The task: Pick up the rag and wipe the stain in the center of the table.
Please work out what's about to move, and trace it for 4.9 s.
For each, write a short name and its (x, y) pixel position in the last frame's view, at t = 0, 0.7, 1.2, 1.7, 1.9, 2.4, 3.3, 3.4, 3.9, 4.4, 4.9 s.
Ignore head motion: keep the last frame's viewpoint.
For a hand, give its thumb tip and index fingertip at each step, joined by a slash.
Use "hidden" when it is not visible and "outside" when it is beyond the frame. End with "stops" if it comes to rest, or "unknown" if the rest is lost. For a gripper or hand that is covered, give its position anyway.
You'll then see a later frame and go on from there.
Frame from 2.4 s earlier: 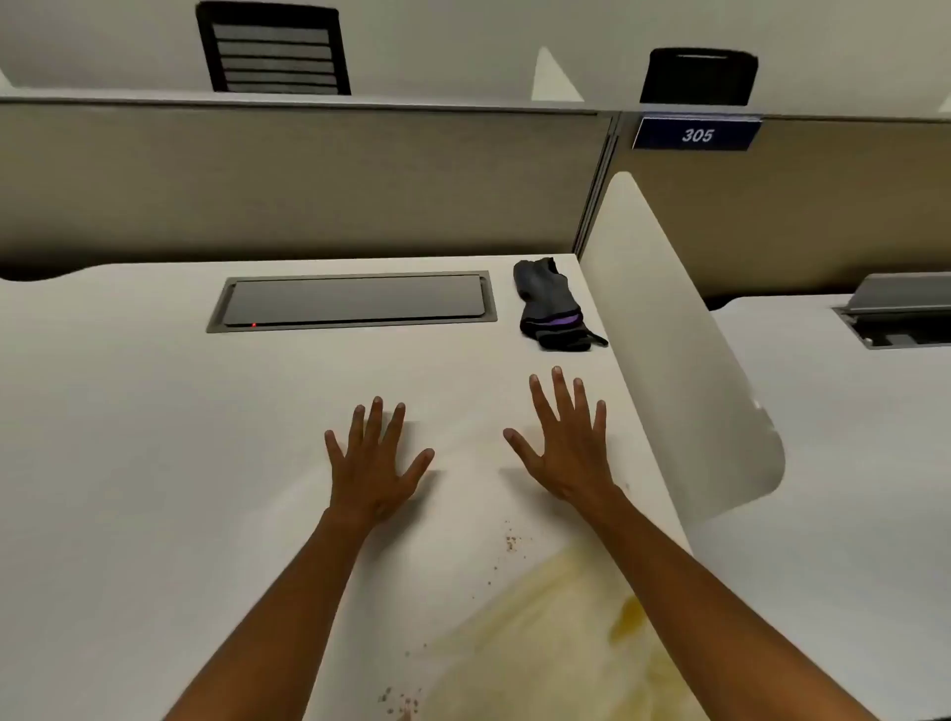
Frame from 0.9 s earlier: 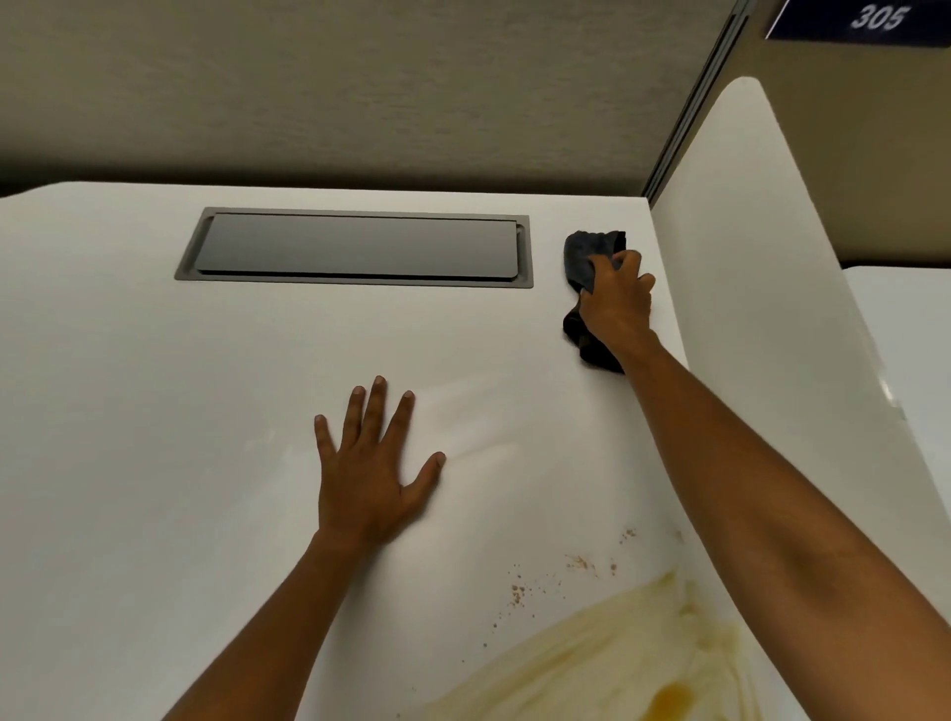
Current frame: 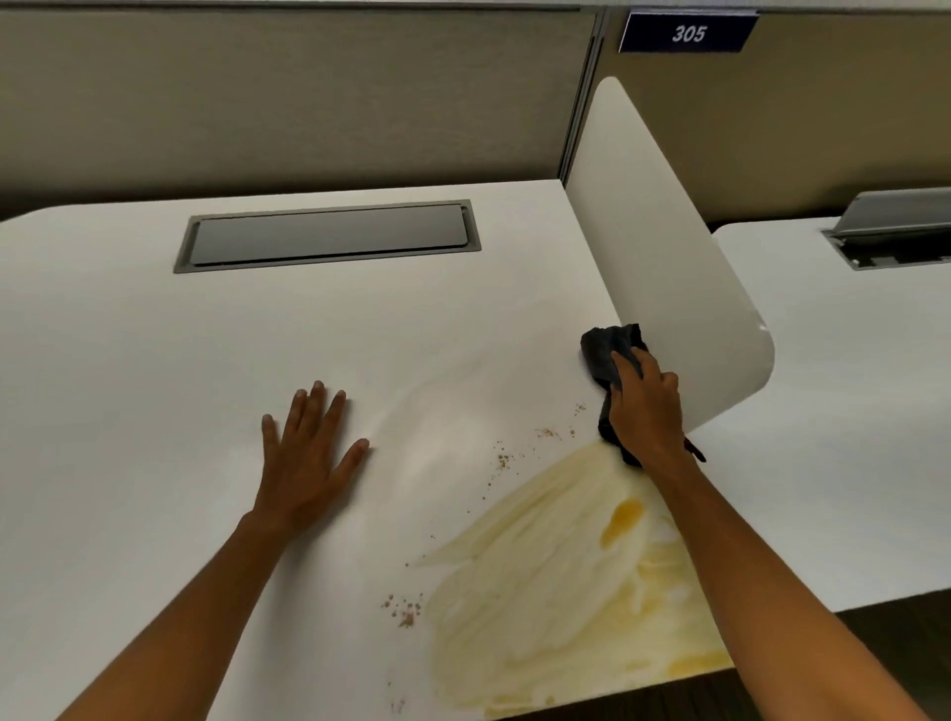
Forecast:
dark gray rag: (626, 392) (442, 516) (391, 632) (586, 469) (571, 447) (415, 587) (536, 480) (477, 511) (403, 644) (464, 571) (396, 716)
left hand: (359, 442)/(336, 394) (267, 583)/(255, 512) (288, 594)/(281, 524) (337, 532)/(329, 471) (339, 529)/(330, 470) (327, 524)/(326, 467) (338, 530)/(335, 474) (329, 524)/(328, 469) (304, 542)/(303, 481) (298, 600)/(291, 528) (265, 605)/(268, 528)
right hand: (619, 387)/(622, 357) (442, 493)/(437, 452) (410, 615)/(389, 560) (585, 453)/(597, 414) (570, 434)/(581, 394) (411, 559)/(429, 499) (533, 463)/(562, 426) (479, 489)/(501, 443) (417, 605)/(418, 543) (468, 535)/(472, 490) (411, 679)/(416, 607)

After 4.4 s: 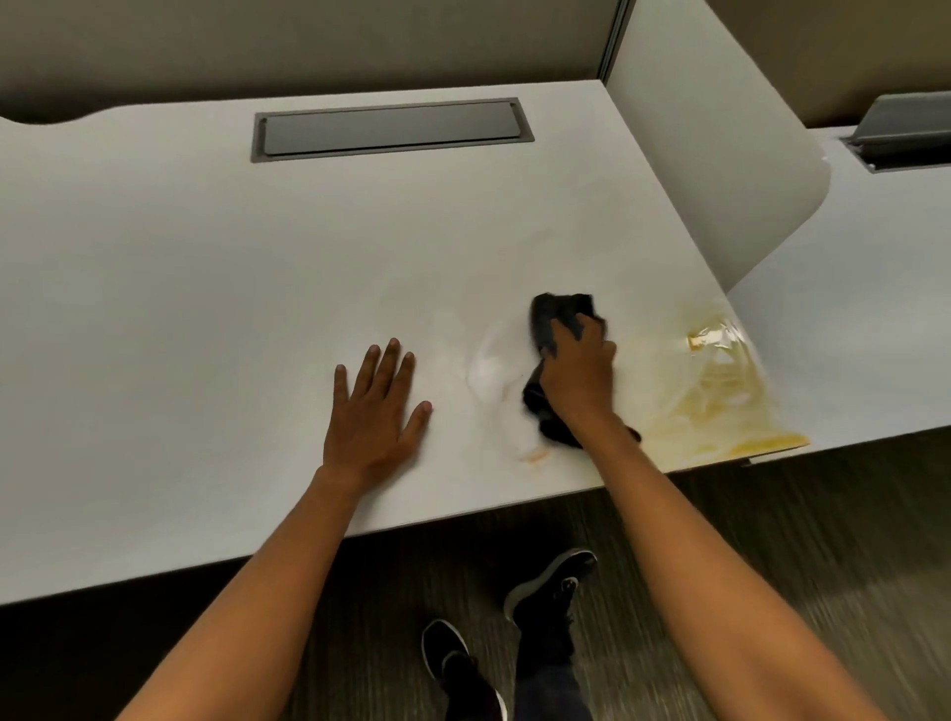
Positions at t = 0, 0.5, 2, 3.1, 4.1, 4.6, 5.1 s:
dark gray rag: (566, 369) (532, 446) (561, 447) (538, 452) (469, 465) (533, 363) (486, 467)
left hand: (422, 403)/(406, 354) (402, 398)/(388, 351) (410, 403)/(394, 356) (414, 403)/(396, 354) (406, 402)/(394, 355) stops
right hand: (559, 355)/(558, 323) (523, 458)/(525, 402) (555, 455)/(550, 403) (534, 463)/(528, 407) (460, 491)/(444, 435) (529, 353)/(522, 317) (483, 494)/(468, 441)

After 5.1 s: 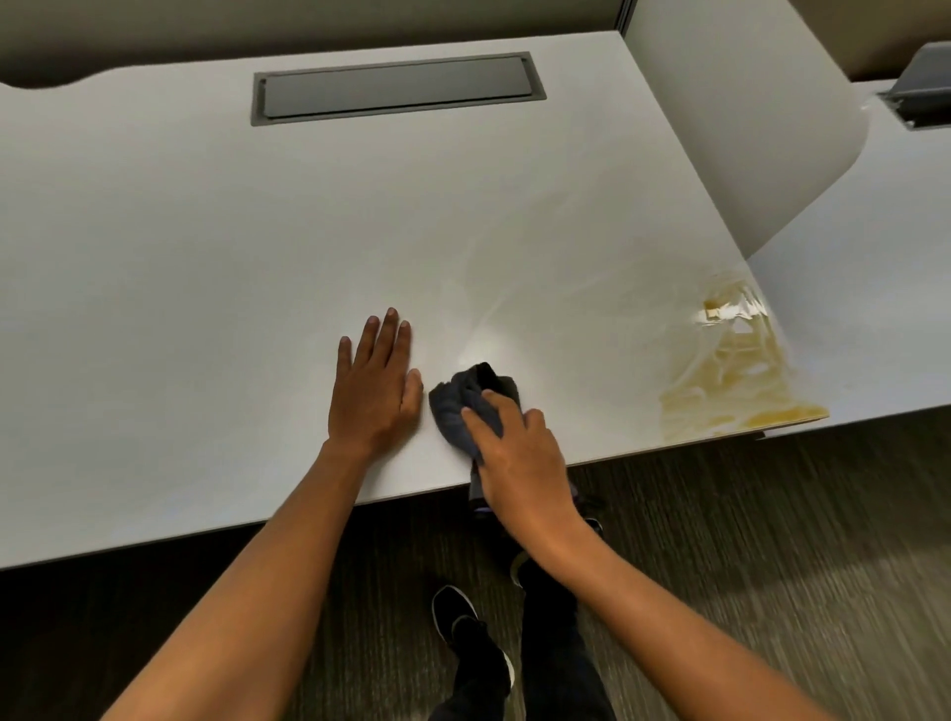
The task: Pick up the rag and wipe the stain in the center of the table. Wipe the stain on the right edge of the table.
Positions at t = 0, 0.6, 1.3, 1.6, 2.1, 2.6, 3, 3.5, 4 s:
dark gray rag: (493, 437) (513, 394) (467, 403) (502, 333) (605, 250) (685, 211) (606, 231) (527, 319) (664, 192)
left hand: (411, 371)/(401, 324) (410, 371)/(401, 324) (401, 352)/(389, 314) (439, 314)/(427, 277) (460, 282)/(439, 247) (467, 283)/(446, 249) (464, 285)/(445, 248) stops
right hand: (490, 463)/(476, 410) (511, 396)/(498, 347) (455, 417)/(451, 361) (501, 331)/(493, 285) (603, 245)/(602, 207) (688, 200)/(688, 175) (607, 209)/(605, 191) (515, 325)/(502, 284) (670, 177)/(664, 154)

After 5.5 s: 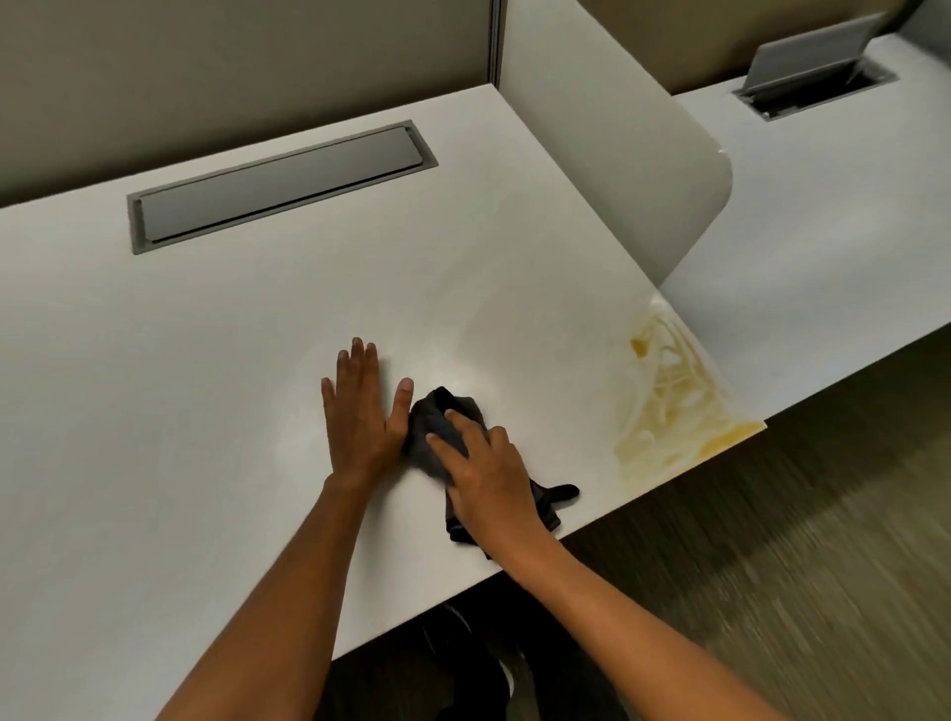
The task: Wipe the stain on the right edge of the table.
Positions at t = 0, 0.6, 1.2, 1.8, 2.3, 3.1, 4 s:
dark gray rag: (473, 468) (523, 461) (690, 388) (638, 467) (712, 393) (638, 309) (681, 365)
left hand: (402, 384)/(366, 346) (420, 391)/(380, 352) (450, 422)/(400, 380) stops
right hand: (456, 485)/(438, 441) (511, 474)/(503, 422) (689, 377)/(681, 347) (634, 479)/(612, 433) (702, 385)/(695, 353) (627, 299)/(621, 281) (661, 355)/(659, 323)

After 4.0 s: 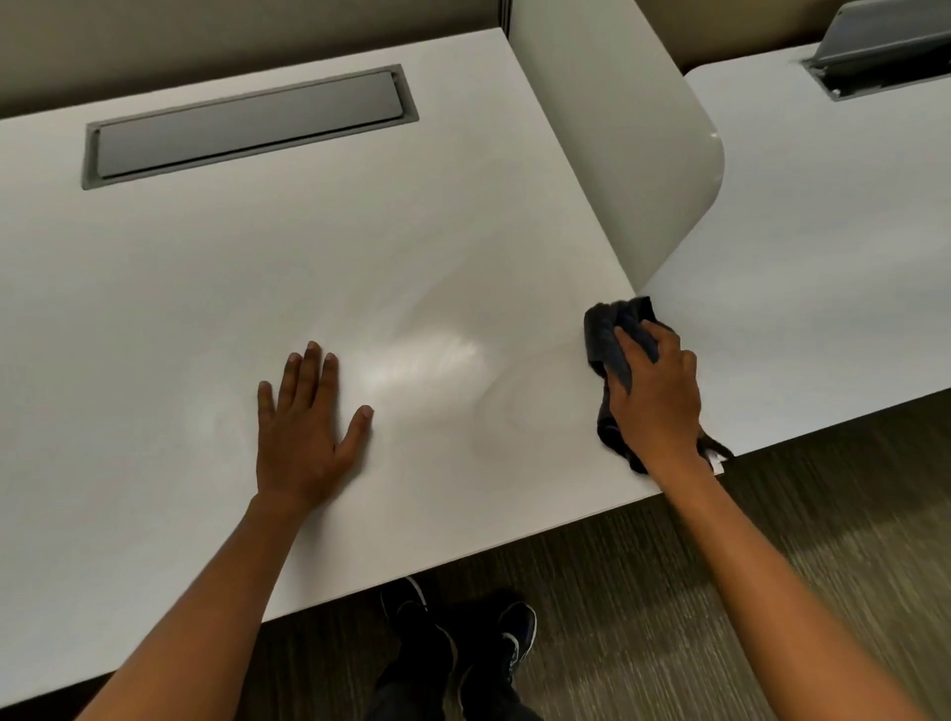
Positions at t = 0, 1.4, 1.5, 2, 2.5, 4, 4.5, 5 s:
dark gray rag: (636, 384) (491, 449) (499, 473) (676, 439) (616, 316) (400, 398) (554, 243) (471, 272)
right hand: (616, 369)/(620, 333) (485, 464)/(454, 417) (497, 504)/(467, 450) (662, 431)/(664, 392) (603, 298)/(606, 269) (380, 407)/(363, 368) (549, 223)/(548, 206) (461, 267)/(449, 237)

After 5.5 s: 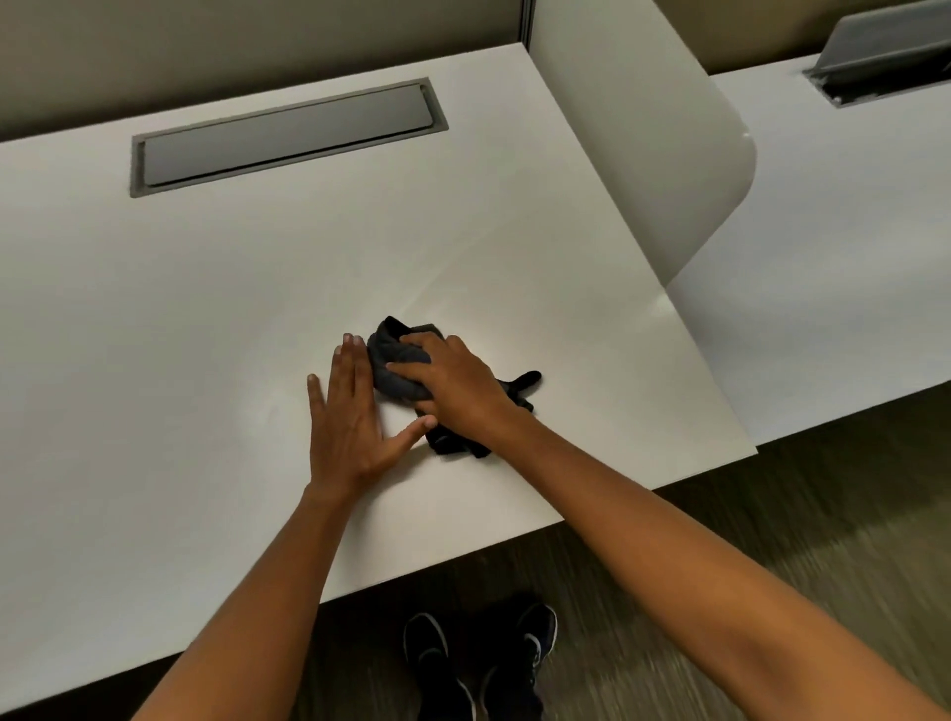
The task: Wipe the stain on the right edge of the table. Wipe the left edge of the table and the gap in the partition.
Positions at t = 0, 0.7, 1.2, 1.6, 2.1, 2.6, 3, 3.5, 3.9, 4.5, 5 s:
dark gray rag: (437, 387) (544, 417) (423, 445) (474, 275) (430, 345) (442, 491) (618, 469) (441, 558) (693, 482) (596, 603) (489, 595)
left hand: (426, 409)/(360, 343) (377, 398)/(348, 351) (338, 390)/(319, 347) (339, 391)/(319, 346) (338, 390)/(319, 348) (339, 391)/(317, 350) (353, 426)/(323, 370) (393, 436)/(368, 377) (450, 445)/(430, 379) (549, 464)/(546, 399) (540, 444)/(549, 391)
right hand: (414, 398)/(390, 361) (529, 407)/(526, 364) (400, 456)/(394, 408) (469, 264)/(463, 234) (422, 342)/(404, 307) (430, 501)/(414, 450) (619, 447)/(621, 409) (429, 574)/(424, 529) (685, 480)/(689, 443) (614, 585)/(651, 563) (497, 575)/(548, 557)

